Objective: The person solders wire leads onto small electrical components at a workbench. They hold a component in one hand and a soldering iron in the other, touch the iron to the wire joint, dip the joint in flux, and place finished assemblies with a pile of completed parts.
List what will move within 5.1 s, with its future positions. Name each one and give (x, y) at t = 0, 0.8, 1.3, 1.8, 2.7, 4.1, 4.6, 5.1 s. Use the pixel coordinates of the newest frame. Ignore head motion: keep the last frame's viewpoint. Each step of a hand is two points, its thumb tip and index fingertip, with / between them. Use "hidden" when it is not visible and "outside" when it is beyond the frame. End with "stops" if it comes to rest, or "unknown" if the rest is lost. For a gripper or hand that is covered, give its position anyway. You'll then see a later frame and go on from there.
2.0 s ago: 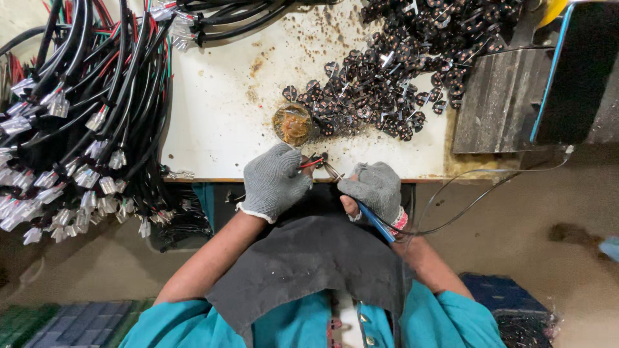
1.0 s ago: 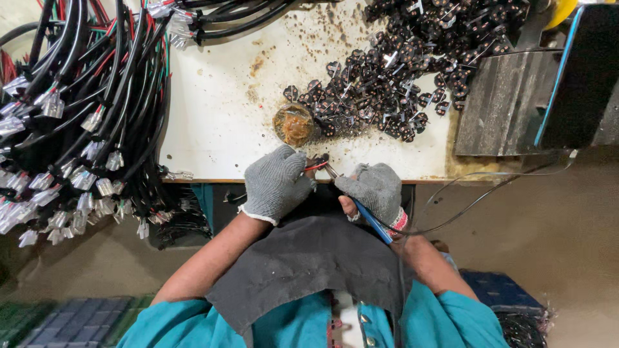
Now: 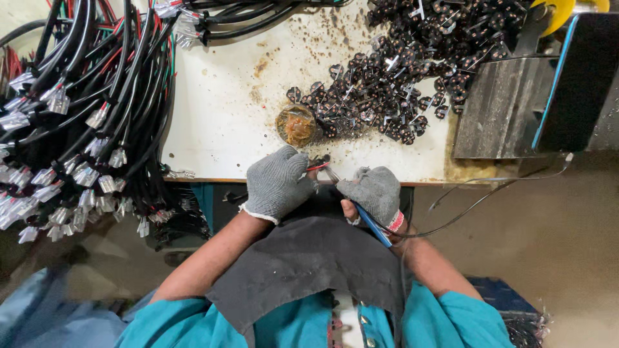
blue-handled soldering iron: (360, 209) (363, 207) (361, 180) (367, 173) (377, 179) (366, 178) (363, 198) (358, 190)
black cable with round component attached: (307, 170) (305, 173) (305, 173) (306, 175) (313, 176) (315, 175) (301, 184) (298, 180)
left hand: (313, 171)/(300, 172) (314, 173)/(300, 174) (313, 173)/(300, 173) (307, 182)/(301, 179) (315, 184)/(308, 187) (312, 193)/(318, 184) (316, 201)/(310, 196) (312, 197)/(304, 193)
right hand: (341, 201)/(339, 190) (340, 194)/(346, 182) (334, 174)/(337, 163) (325, 170)/(336, 166) (331, 176)/(340, 171) (324, 180)/(335, 181) (321, 193)/(330, 195) (321, 192)/(327, 185)

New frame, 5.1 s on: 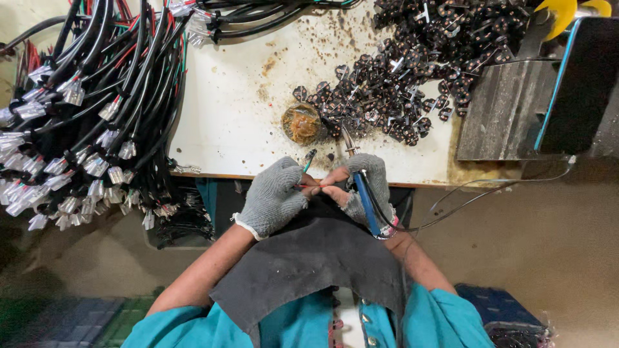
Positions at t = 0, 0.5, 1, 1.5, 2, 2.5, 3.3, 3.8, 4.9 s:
blue-handled soldering iron: (361, 187) (380, 167) (373, 166) (370, 176) (363, 183) (349, 175) (347, 178) (356, 201) (349, 204)
black cable with round component attached: (303, 176) (258, 127) (264, 117) (265, 155) (314, 180) (308, 162) stops
left hand: (316, 193)/(308, 188) (281, 135)/(270, 137) (284, 126)/(275, 125) (285, 161)/(275, 162) (318, 201)/(311, 196) (312, 168)/(304, 165) (313, 167)/(306, 162) stops
right hand: (324, 188)/(331, 182) (345, 154)/(361, 151) (344, 152)/(362, 146) (336, 164)/(345, 155) (332, 176)/(337, 165) (321, 171)/(329, 156) (321, 178)/(329, 158) (333, 196)/(336, 183) (330, 194)/(325, 187)

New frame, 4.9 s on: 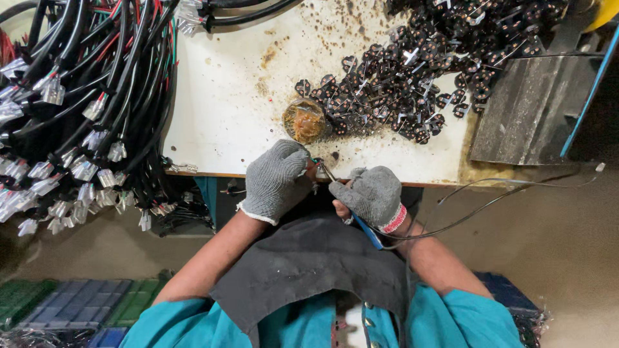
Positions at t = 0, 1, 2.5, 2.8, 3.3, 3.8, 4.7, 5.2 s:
blue-handled soldering iron: (354, 210) (352, 210) (376, 175) (350, 183) (343, 197) (350, 193) (341, 194) (349, 197)
black cable with round component attached: (309, 166) (309, 165) (308, 168) (308, 169) (308, 171) (308, 178) (281, 187) hidden
small round black component: hidden hidden (352, 158) (345, 159) (335, 162) (329, 165) (327, 161) (327, 161)
left hand: (315, 170)/(305, 164) (312, 168)/(304, 164) (312, 169)/(303, 170) (312, 172)/(304, 171) (311, 172)/(302, 170) (311, 179)/(303, 176) (281, 202)/(279, 183) (323, 201)/(326, 186)
right hand: (334, 198)/(329, 192) (332, 199)/(342, 208) (354, 157)/(361, 147) (343, 166)/(337, 154) (337, 186)/(330, 184) (328, 177)/(331, 171) (332, 181)/(315, 168) (343, 178)/(336, 167)

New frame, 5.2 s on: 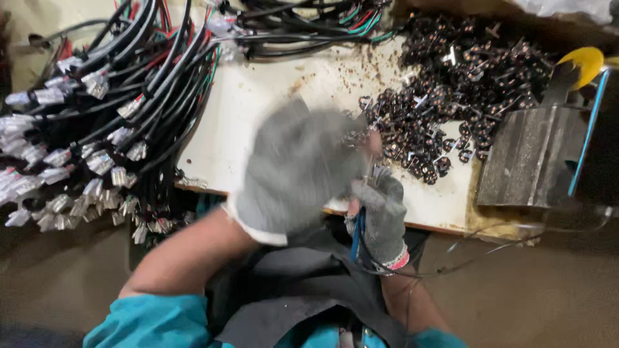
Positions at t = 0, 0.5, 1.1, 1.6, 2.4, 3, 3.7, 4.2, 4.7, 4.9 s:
blue-handled soldering iron: (362, 215) (355, 202) (395, 228) (373, 225) (385, 217) (385, 225) (385, 217) (373, 198) (361, 206) (367, 206)
black cable with colored leads: hidden (181, 135) (310, 232) (328, 208) (321, 208) (319, 228) (311, 226) (284, 159) (283, 184) (303, 198)
left hand: (345, 194)/(352, 173) (185, 137)/(173, 130) (296, 252)/(296, 238) (321, 220)/(315, 215) (315, 205)/(312, 212) (324, 221)/(313, 229) (330, 214)/(319, 214) (304, 158)/(295, 158) (308, 177)/(299, 177) (322, 195)/(317, 194)
right hand: (357, 197)/(352, 182) (333, 187)/(335, 176) (354, 212)/(357, 208) (343, 210)/(345, 207) (344, 216)/(347, 205) (347, 215)/(361, 208) (344, 209)/(357, 204) (348, 183)/(358, 182) (334, 194)/(344, 192) (336, 204)/(349, 192)

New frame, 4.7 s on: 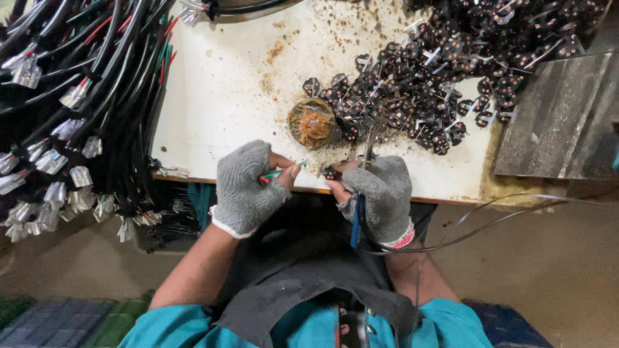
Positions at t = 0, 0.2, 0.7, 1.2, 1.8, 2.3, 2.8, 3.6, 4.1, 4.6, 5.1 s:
blue-handled soldering iron: (362, 195) (369, 196) (382, 209) (375, 222) (370, 220) (367, 221) (371, 223) (363, 224) (376, 210) (377, 188) (374, 200)
black cable with colored leads: (270, 176) (295, 188) (314, 192) stops
left hand: (298, 166)/(288, 167) (317, 183)/(310, 183) (326, 181)/(318, 182) (325, 179)/(311, 189) (323, 178)/(311, 183) (323, 181)/(311, 182) (323, 180)/(311, 181) (324, 179)/(312, 180) (324, 179)/(311, 182) (324, 183)/(314, 179) (324, 190)/(312, 183)
right hand: (331, 182)/(342, 180) (333, 196)/(347, 180) (360, 217)/(364, 189) (354, 209)/(353, 199) (348, 211)/(346, 197) (348, 212)/(344, 201) (351, 212)/(348, 200) (341, 208)/(355, 218) (354, 202)/(363, 190) (348, 181)/(345, 173) (328, 199)/(342, 183)

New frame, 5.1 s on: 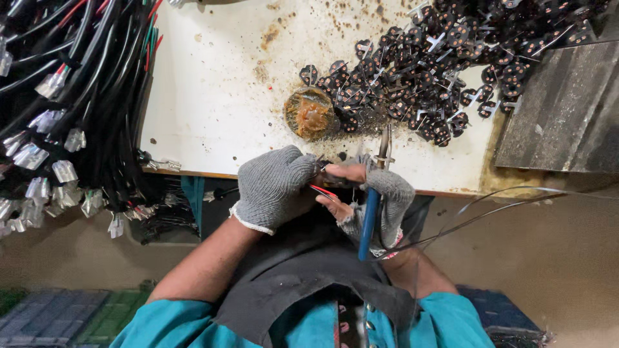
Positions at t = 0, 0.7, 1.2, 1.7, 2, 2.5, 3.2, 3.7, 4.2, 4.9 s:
blue-handled soldering iron: (374, 196) (389, 230) (385, 228) (390, 220) (387, 218) (394, 216) (378, 186) (377, 186) (378, 188) (392, 214)
black cable with colored leads: (312, 187) (304, 216) (298, 207) (302, 205) (300, 204) (271, 190) (250, 129) (251, 128) (251, 129) (305, 226)
small round black component: (320, 165) (329, 188) (299, 162) (299, 161) (294, 157) (260, 142) (231, 75) (232, 76) (235, 76) (341, 200)
left hand: (322, 184)/(310, 177) (316, 228)/(321, 202) (319, 215)/(319, 209) (323, 211)/(316, 205) (322, 215)/(315, 209) (306, 191)/(292, 194) (282, 133)/(269, 130) (283, 133)/(269, 133) (282, 135)/(268, 135) (313, 255)/(305, 249)
right hand: (326, 195)/(341, 178) (346, 211)/(338, 211) (337, 231)/(343, 206) (339, 208)/(362, 198) (339, 208)/(350, 204) (345, 198)/(360, 196) (336, 178)/(352, 174) (336, 174)/(362, 165) (337, 178)/(362, 169) (336, 209)/(351, 186)

